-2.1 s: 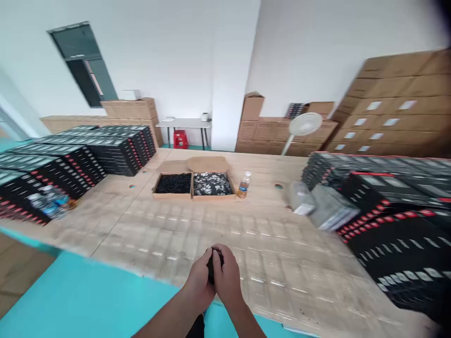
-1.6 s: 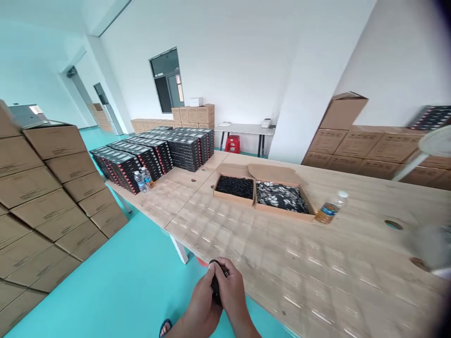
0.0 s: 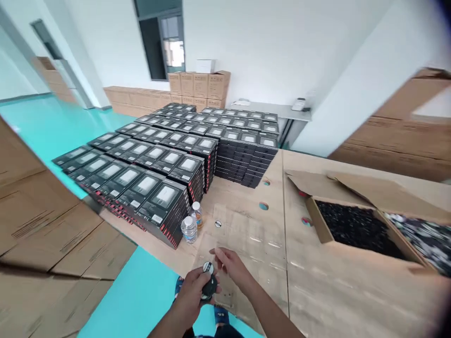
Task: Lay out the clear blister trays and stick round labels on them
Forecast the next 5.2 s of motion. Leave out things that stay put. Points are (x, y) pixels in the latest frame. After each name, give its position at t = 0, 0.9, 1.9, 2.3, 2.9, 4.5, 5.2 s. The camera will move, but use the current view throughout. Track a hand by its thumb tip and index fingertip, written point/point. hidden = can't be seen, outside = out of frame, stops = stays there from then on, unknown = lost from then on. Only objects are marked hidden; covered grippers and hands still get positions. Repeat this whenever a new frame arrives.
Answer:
stack of round labels: (209, 281) (221, 265) (233, 266) (238, 273) (246, 277) (301, 329) (320, 319)
round black-and-white label: hidden hidden hidden (267, 258) (277, 261) stops
left hand: (213, 271)/(214, 272) (230, 248)/(232, 261) (242, 262)/(237, 266) (252, 266)/(252, 270) (261, 270)/(258, 277) (322, 310)/(315, 329) (341, 322)/(331, 326)
right hand: (214, 249)/(212, 258) (221, 259)/(219, 254) (252, 259)/(248, 261) (270, 257)/(262, 259) (254, 271)/(249, 265) (314, 321)/(307, 315) (358, 308)/(362, 323)

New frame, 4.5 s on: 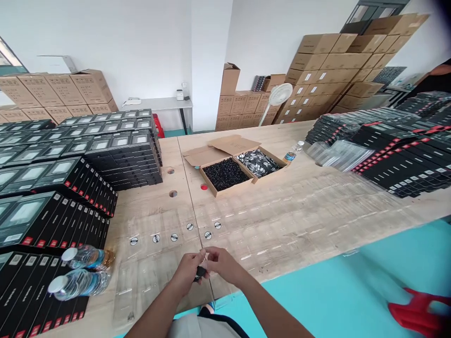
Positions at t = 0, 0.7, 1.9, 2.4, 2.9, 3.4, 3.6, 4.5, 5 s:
stack of round labels: (200, 272) (209, 253) (267, 246) (264, 243) (273, 244) (298, 229) (301, 234) (285, 241) (287, 230)
left hand: (206, 247)/(210, 262) (216, 245)/(217, 251) (272, 235)/(270, 244) (271, 234)/(268, 237) (281, 237)/(277, 238) (302, 218)/(300, 228) (301, 221)/(297, 227) (287, 231)/(281, 237) (295, 221)/(289, 227)
right hand: (204, 259)/(204, 257) (230, 223)/(234, 231) (266, 230)/(270, 245) (268, 228)/(262, 228) (277, 219)/(270, 218) (296, 218)/(298, 230) (295, 211)/(300, 221) (271, 212)/(268, 213) (284, 217)/(283, 227)

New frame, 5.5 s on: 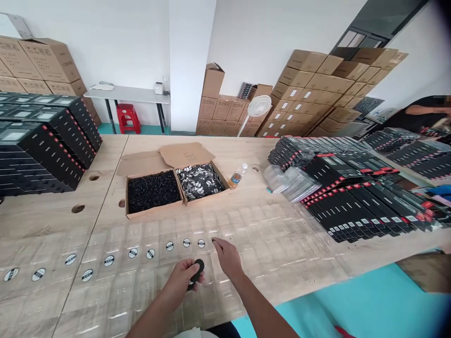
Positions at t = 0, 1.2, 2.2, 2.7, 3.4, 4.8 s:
stack of round labels: (195, 272) (235, 266) (238, 260) (241, 259) (236, 262) (259, 274)
left hand: (202, 259)/(200, 266) (243, 259)/(239, 262) (249, 251)/(242, 255) (250, 254)/(243, 256) (243, 253)/(238, 255) (267, 270)/(263, 264)
right hand: (214, 241)/(210, 239) (238, 254)/(232, 260) (243, 251)/(236, 246) (247, 249)/(248, 257) (250, 243)/(245, 238) (282, 237)/(272, 230)

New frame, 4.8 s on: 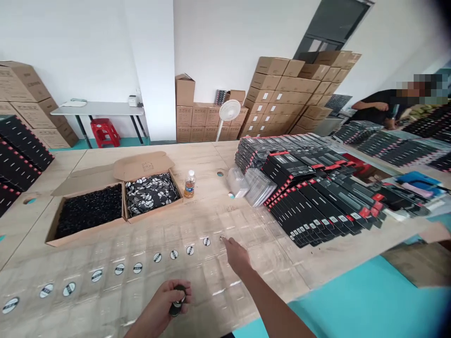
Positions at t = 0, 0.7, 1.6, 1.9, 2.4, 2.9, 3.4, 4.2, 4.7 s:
stack of round labels: (178, 300) (229, 275) (234, 278) (251, 274) (269, 270) (272, 267) (271, 276) (293, 300) (290, 291)
round black-and-white label: hidden hidden hidden hidden (260, 246) (261, 235) stops
round black-and-white label: hidden hidden hidden hidden hidden hidden (274, 241) (275, 231) (275, 231)
left hand: (187, 293)/(189, 285) (237, 268)/(235, 262) (244, 270)/(239, 267) (260, 262)/(254, 263) (279, 260)/(273, 260) (283, 260)/(275, 263) (285, 271)/(277, 269) (309, 299)/(302, 294) (308, 285)/(299, 289)
right hand: (229, 247)/(221, 239) (237, 238)/(232, 238) (253, 230)/(258, 239) (257, 241)/(259, 247) (268, 237)/(269, 247) (272, 252)/(269, 261) (280, 236)/(283, 245) (316, 271)/(323, 289) (295, 278)/(299, 290)

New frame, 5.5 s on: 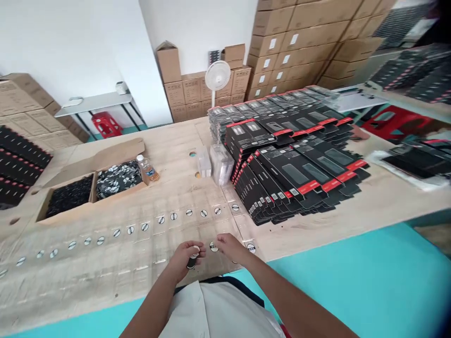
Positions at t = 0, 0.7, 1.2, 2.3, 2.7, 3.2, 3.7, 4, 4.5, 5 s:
stack of round labels: (193, 256) (164, 294) (138, 333) outside (129, 327) (131, 321) (133, 321) (119, 336) outside outside
round black-and-white label: (214, 246) (214, 252) (215, 256) stops
round black-and-white label: hidden hidden (154, 288) hidden hidden hidden hidden hidden (175, 261) (175, 261)
round black-and-white label: hidden hidden hidden (159, 273) (177, 256) (176, 253) (170, 258) (166, 261) (159, 267) (159, 267)
round black-and-white label: hidden hidden hidden hidden hidden hidden hidden (136, 273) (128, 272) (120, 272)
round black-and-white label: hidden hidden hidden hidden hidden hidden hidden hidden (130, 295) (117, 300)
left hand: (201, 249)/(203, 245) (173, 280)/(176, 271) (143, 309)/(146, 310) outside/(127, 328) (132, 310)/(135, 309) (133, 301)/(134, 307) (132, 301)/(134, 306) (122, 319)/(125, 313) (102, 337)/(111, 331) outside
right hand: (213, 243)/(217, 251) (191, 253)/(197, 261) (158, 280)/(161, 288) (154, 275)/(157, 287) (179, 260)/(178, 261) (175, 258)/(177, 259) (133, 290)/(145, 293) (134, 281)/(137, 285) (107, 311)/(122, 316) outside

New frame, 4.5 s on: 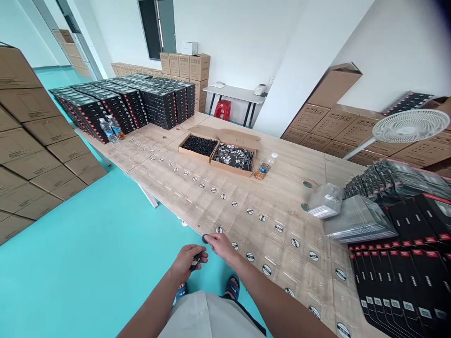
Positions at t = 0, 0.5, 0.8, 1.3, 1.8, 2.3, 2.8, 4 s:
stack of round labels: (196, 260) (176, 257) (173, 255) (177, 211) (173, 200) (163, 189) (168, 190) (139, 169)
round black-and-white label: (205, 238) (197, 232) (192, 228) (198, 222) (203, 217) stops
left hand: (203, 247)/(205, 249) (184, 248)/(186, 252) (182, 241)/(184, 242) (184, 204)/(185, 206) (181, 193)/(184, 196) (170, 186)/(168, 189) (175, 182)/(174, 188) (146, 168)/(147, 169)
right hand: (205, 235)/(208, 247) (185, 239)/(188, 250) (189, 224)/(189, 234) (187, 200)/(186, 211) (180, 193)/(179, 195) (180, 189)/(178, 195) (177, 185)/(174, 192) (157, 171)/(156, 175)

